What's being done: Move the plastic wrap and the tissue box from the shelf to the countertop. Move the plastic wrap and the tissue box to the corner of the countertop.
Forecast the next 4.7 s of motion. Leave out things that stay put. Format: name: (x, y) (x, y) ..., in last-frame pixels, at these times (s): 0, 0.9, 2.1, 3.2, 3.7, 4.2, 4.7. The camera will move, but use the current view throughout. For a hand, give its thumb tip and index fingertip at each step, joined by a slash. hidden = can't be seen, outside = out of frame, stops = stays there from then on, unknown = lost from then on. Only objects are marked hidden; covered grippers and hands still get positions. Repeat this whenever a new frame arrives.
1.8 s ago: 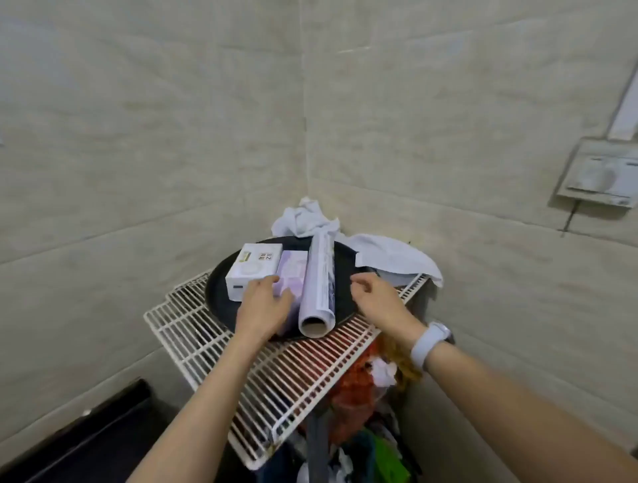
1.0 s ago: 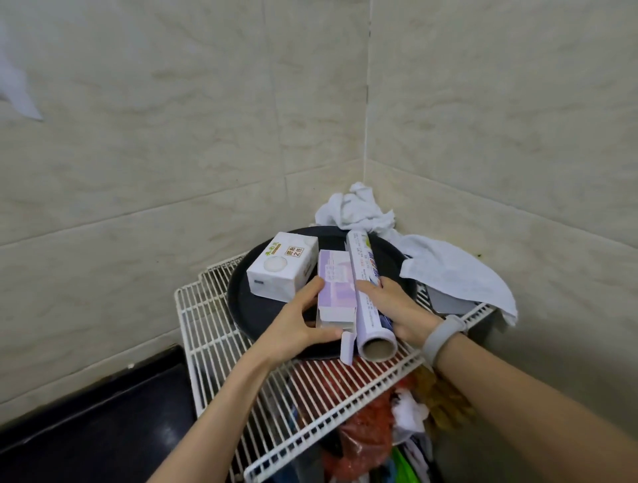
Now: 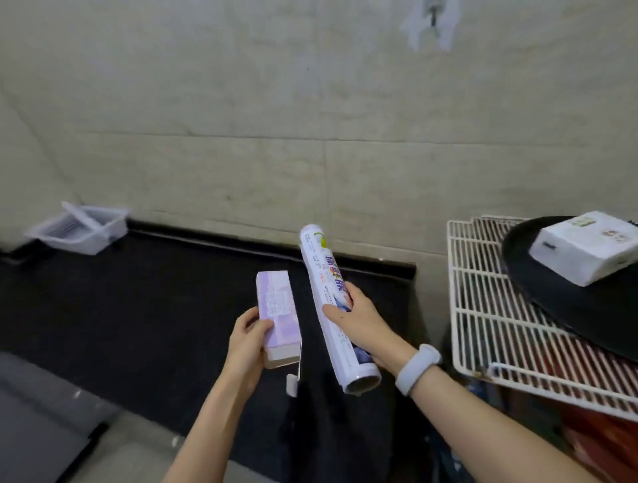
purple cardboard box: (278, 317) (197, 336) hidden (204, 334) (133, 390) outside outside
thick plastic wrap roll: (337, 309) (226, 338) hidden (231, 337) (192, 348) (7, 379) (0, 315)
printed plastic wrap sleeve: (337, 309) (227, 342) hidden (231, 337) (192, 348) (7, 379) outside
full white tissue pack: (585, 247) hidden (565, 243) (291, 323) (291, 323) hidden hidden
left hand: (269, 323)/(266, 309) (243, 300)/(244, 287) (512, 262)/(509, 242) (229, 347)/(209, 330) (133, 394)/(124, 385) outside outside
right hand: (323, 307)/(329, 284) (282, 294)/(280, 291) (547, 245)/(579, 218) (239, 357)/(252, 331) (196, 387)/(211, 348) (24, 406)/(39, 368) outside/(22, 309)

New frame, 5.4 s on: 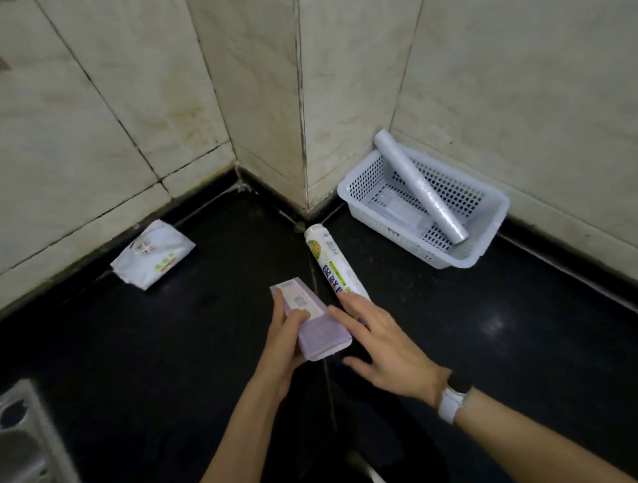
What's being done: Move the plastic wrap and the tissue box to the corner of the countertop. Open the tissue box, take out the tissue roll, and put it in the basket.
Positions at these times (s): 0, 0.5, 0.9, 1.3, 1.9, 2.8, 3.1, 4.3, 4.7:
purple cardboard box: (311, 319) (363, 309) (352, 343) (355, 346) (351, 347) (334, 354) (316, 355) (289, 326) (289, 326)
thick roll of white bags: hidden hidden hidden (363, 330) (357, 352) (391, 328) (390, 318) (469, 193) (451, 190)
folded bundle of clear zip bags: (401, 210) (401, 210) (401, 210) (401, 210) (401, 210) (401, 210) (401, 210) (397, 229) (397, 177)
left hand: (308, 308)/(294, 282) (375, 306)/(372, 274) (343, 321)/(356, 323) (354, 344)/(362, 319) (379, 385)/(363, 319) (384, 350)/(364, 303) (363, 343)/(350, 302) (386, 233)/(390, 220) (376, 182)/(381, 172)
right hand: (342, 357)/(332, 301) (412, 279)/(400, 302) (405, 324)/(398, 346) (404, 331)/(393, 334) (363, 351)/(370, 326) (409, 335)/(392, 324) (409, 306)/(405, 306) (480, 210)/(485, 195) (466, 201)/(466, 188)

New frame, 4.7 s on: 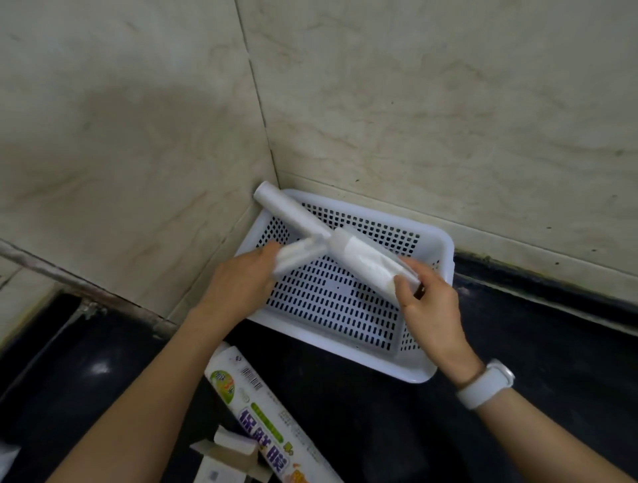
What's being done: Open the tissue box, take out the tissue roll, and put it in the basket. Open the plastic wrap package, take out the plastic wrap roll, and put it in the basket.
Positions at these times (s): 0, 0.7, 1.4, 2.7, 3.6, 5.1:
thick plastic wrap roll: (276, 436) (276, 436) (276, 436) (276, 436) (259, 452) (320, 324)
printed plastic wrap sleeve: (276, 436) (276, 436) (276, 436) (276, 436) (271, 439) (318, 444)
thick roll of white bags: (375, 264) (296, 308) (300, 313) stops
folded bundle of clear zip bags: (297, 255) (210, 275) (278, 294) (270, 314) (265, 382) (265, 382)
left hand: (270, 268)/(275, 249) (235, 281)/(218, 273) (271, 294)/(271, 262) (237, 327)/(230, 293) (258, 447)/(250, 415) (281, 372)/(280, 339)
right hand: (399, 273)/(395, 252) (327, 308)/(320, 299) (317, 277)/(305, 269) (310, 306)/(291, 297) outside/(277, 461) (322, 380)/(335, 328)

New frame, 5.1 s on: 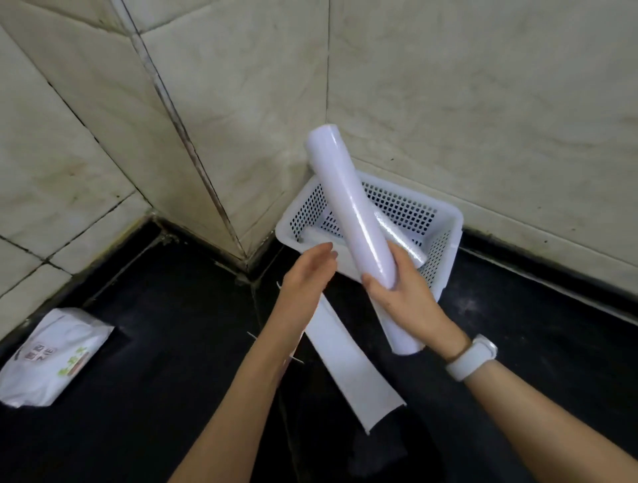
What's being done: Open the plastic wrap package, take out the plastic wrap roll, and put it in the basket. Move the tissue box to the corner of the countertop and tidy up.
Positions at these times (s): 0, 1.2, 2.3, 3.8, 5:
thick plastic wrap roll: (363, 239) (366, 222) stops
full white tissue pack: hidden hidden outside outside (199, 346)
left hand: (336, 260)/(337, 242) (385, 327)/(378, 297) outside outside outside
right hand: (361, 273)/(374, 240) (460, 346)/(456, 319) unknown

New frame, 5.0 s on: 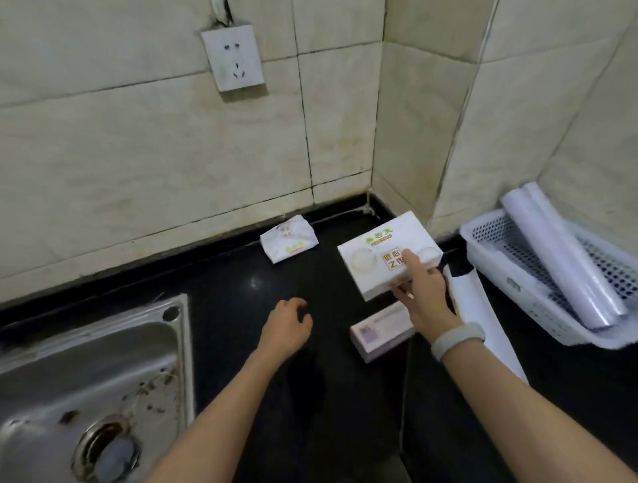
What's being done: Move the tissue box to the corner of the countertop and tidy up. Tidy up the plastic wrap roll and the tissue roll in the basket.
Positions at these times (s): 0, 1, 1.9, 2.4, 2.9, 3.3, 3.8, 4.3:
thick plastic wrap roll: (558, 259) (558, 259) (539, 237) (623, 221) (562, 234) (551, 245) (554, 242) (562, 247)
full white tissue pack: (390, 256) (347, 221) stops
folded bundle of clear zip bags: (516, 272) (516, 272) (516, 272) (516, 272) (516, 272) (516, 272) (516, 272) (501, 261)
thin shiny plastic wrap roll: (576, 249) (576, 249) (576, 249) (565, 245) (547, 248) (553, 247) stops
left hand: (309, 313)/(303, 300) (339, 280)/(331, 265) (503, 266)/(498, 261) (536, 240)/(575, 227) (523, 245)/(547, 234) (527, 245)/(551, 237) (528, 242)/(547, 241) (482, 242)/(487, 233)
right hand: (401, 254)/(404, 251) (412, 260)/(407, 259) (552, 271)/(575, 261) outside (584, 252)/(603, 237) (591, 263)/(596, 247) (582, 268)/(584, 258) (506, 277)/(518, 257)

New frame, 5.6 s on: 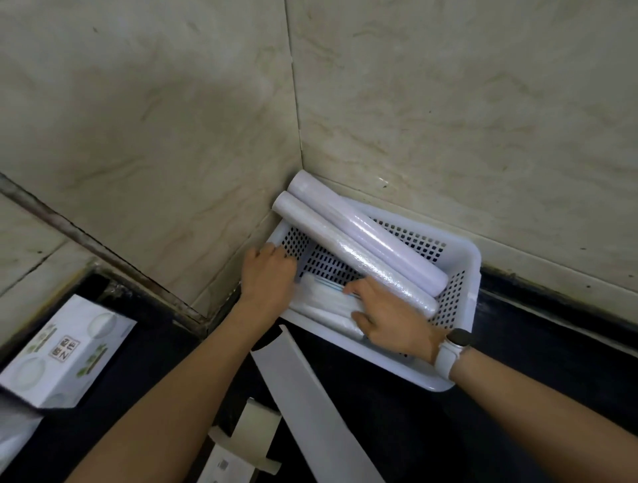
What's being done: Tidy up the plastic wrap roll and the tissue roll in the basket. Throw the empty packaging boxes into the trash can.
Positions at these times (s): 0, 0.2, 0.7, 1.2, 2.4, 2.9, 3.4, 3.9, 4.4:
purple cardboard box: (236, 458) (236, 458) (236, 458) (236, 458) (236, 458) (236, 458) outside outside hidden
printed plastic wrap sleeve: (314, 410) (314, 410) (314, 410) (314, 410) (314, 410) (314, 410) (311, 449) hidden hidden
crumpled white tissue pack: (14, 428) (14, 428) (14, 428) (14, 428) (43, 332) (7, 333) (7, 333) hidden hidden
folded bundle of clear zip bags: (329, 300) (312, 297) (315, 305) (315, 305) (315, 305) (315, 305) (315, 305) (315, 305) hidden
left hand: (281, 269)/(284, 273) (276, 281)/(278, 265) (232, 326)/(236, 302) outside (35, 384)/outside (77, 433)/(52, 409) outside outside unknown
right hand: (351, 309)/(343, 286) (320, 313)/(317, 293) (308, 305)/(297, 292) outside/(56, 441) (60, 313)/(82, 304) (103, 344)/(107, 322) outside/(366, 466) unknown

